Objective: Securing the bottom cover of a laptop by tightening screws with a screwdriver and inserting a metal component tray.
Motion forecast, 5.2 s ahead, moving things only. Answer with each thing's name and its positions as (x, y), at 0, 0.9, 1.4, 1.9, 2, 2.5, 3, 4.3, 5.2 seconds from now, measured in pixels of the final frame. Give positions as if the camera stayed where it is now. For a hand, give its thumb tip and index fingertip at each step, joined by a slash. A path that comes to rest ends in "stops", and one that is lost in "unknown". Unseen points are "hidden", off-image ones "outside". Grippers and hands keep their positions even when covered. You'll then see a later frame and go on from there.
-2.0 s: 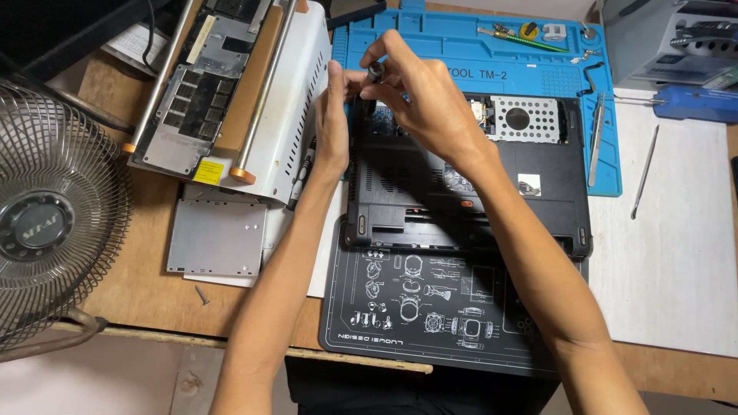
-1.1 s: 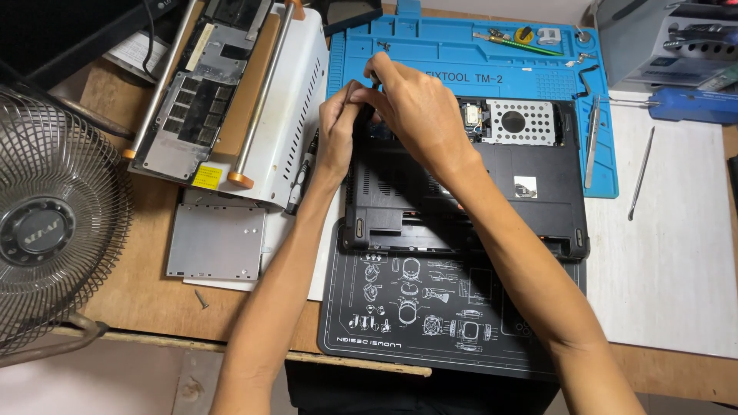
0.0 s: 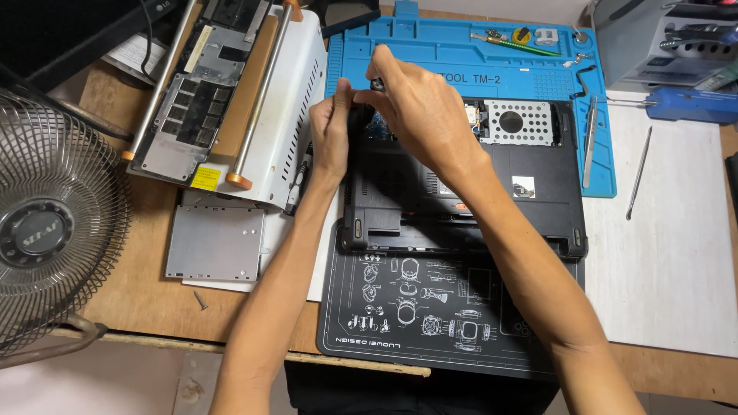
black precision screwdriver with silver cap: (376, 86) (371, 90) (374, 89) (375, 90) (376, 90) (374, 86) (396, 69) (369, 90) (369, 91)
left hand: (344, 83)/(349, 113) (346, 85)/(365, 107) (347, 86)/(371, 105) (348, 86)/(374, 114) (351, 85)/(368, 110) (329, 78)/(371, 87) (361, 85)/(381, 91) (342, 81)/(355, 89) (339, 80)/(355, 88)
right hand: (360, 92)/(381, 77) (354, 97)/(377, 84) (361, 95)/(380, 83) (357, 95)/(380, 84) (357, 96)/(381, 84) (363, 91)/(378, 78) (386, 50)/(414, 35) (363, 98)/(371, 86) (355, 97)/(374, 84)

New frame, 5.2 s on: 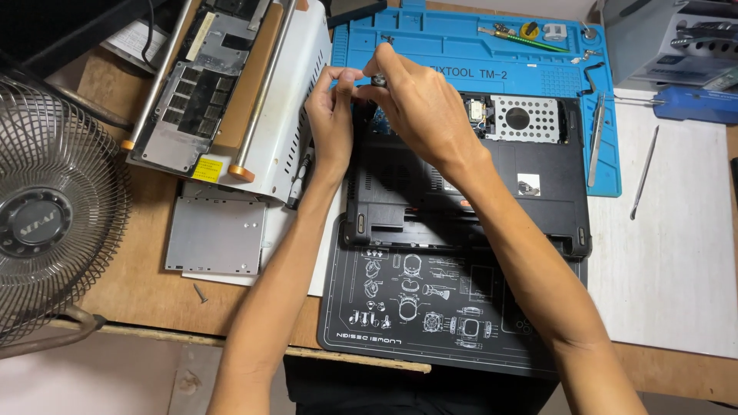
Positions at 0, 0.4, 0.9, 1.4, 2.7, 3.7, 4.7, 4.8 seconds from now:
black precision screwdriver with silver cap: (377, 83) (381, 78) (389, 66) (378, 71) (387, 51) stops
right hand: (362, 89)/(383, 77) (363, 88)/(387, 69) (384, 60)/(403, 49) (376, 69)/(386, 55) (399, 29)/(408, 26) stops

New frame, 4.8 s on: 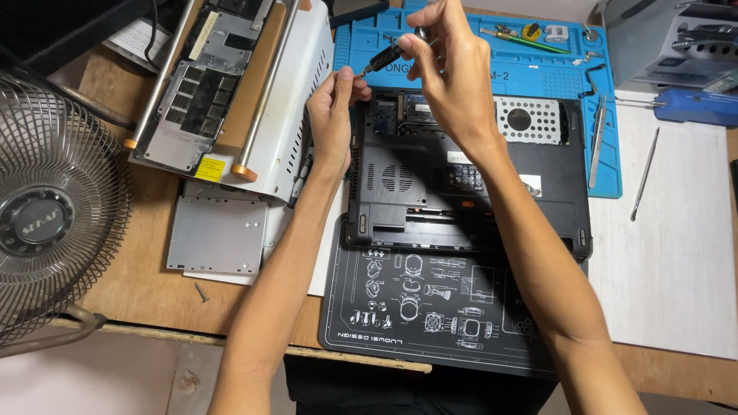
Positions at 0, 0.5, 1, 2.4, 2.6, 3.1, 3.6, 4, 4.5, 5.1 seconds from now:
black precision screwdriver with silver cap: (393, 52) (385, 50) (355, 58) (346, 72) (345, 74) (352, 55) (373, 33) (379, 30) stops
left hand: (346, 70)/(363, 81) (339, 68)/(363, 70) (319, 67)/(358, 63) (297, 65)/(358, 63) (298, 65)/(356, 65) (314, 65)/(342, 57) (367, 77)/(369, 70) (363, 76)/(363, 70) (364, 74)/(366, 66) (356, 71)/(362, 61)
right hand: (406, 34)/(414, 28) (394, 34)/(407, 26) (382, 16)/(382, 15) (342, 50)/(346, 36) (342, 58)/(343, 34) (348, 38)/(354, 21) (375, 10)/(389, 1) (383, 1)/outside outside outside

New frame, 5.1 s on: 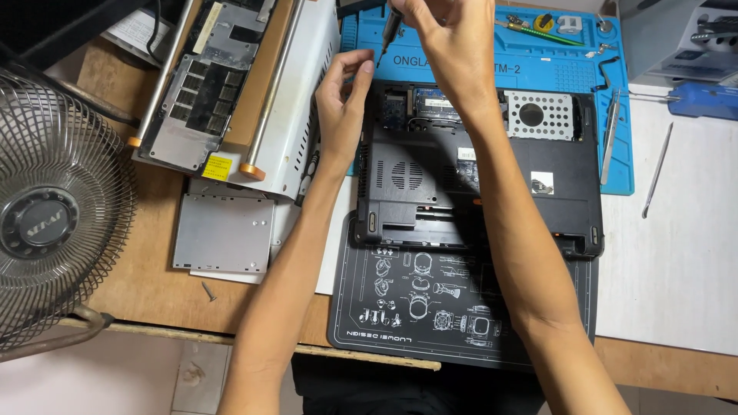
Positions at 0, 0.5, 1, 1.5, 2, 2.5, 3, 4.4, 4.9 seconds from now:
black precision screwdriver with silver cap: (393, 25) (389, 31) (382, 44) (377, 51) (381, 51) (376, 56) stops
left hand: (367, 66)/(374, 55) (354, 83)/(369, 61) (355, 87)/(370, 64) (358, 84)/(372, 66) (390, 72)/(379, 55) (383, 74)/(375, 50) (393, 80)/(379, 51) (393, 73)/(379, 36) (401, 80)/(384, 43)
right hand: outside (389, 9)/outside (380, 27)/(399, 18) (367, 38)/(374, 17) (371, 41)/(390, 27) (361, 35)/(377, 33) (372, 36)/(384, 32) (373, 41)/(386, 35) (375, 42)/(386, 35)

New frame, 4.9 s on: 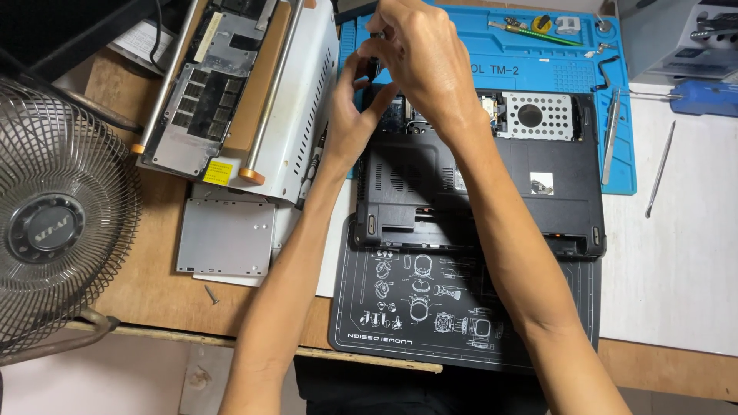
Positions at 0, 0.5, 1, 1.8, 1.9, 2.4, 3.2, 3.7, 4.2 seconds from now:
left hand: (395, 84)/(378, 48) (392, 89)/(369, 49) (394, 93)/(370, 53) (389, 93)/(364, 41) (388, 93)/(358, 34) (379, 93)/(367, 45) (386, 79)/(370, 57) (368, 74)/(364, 61) (372, 72)/(366, 64)

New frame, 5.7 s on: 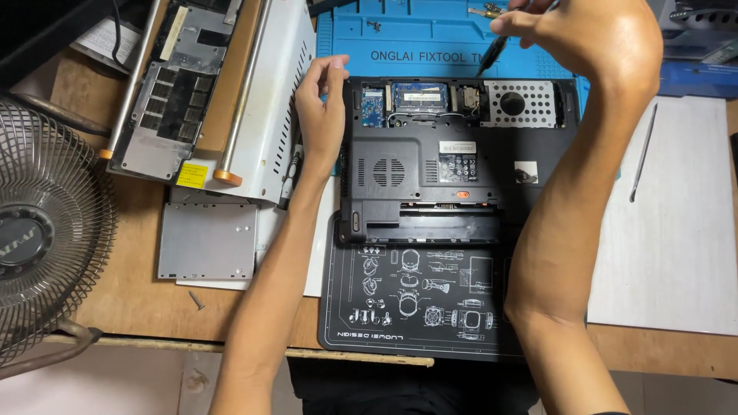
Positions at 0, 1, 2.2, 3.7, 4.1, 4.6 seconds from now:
black precision screwdriver with silver cap: (498, 45) (362, 62) (360, 72) stops
left hand: (335, 64)/(351, 63) (331, 63)/(349, 62) (349, 71)/(374, 91) (353, 119)/(375, 93) (341, 109)/(352, 105) (336, 106)/(344, 105)
right hand: (470, 33)/(490, 37) (353, 75)/(367, 59) (349, 89)/(365, 74) stops

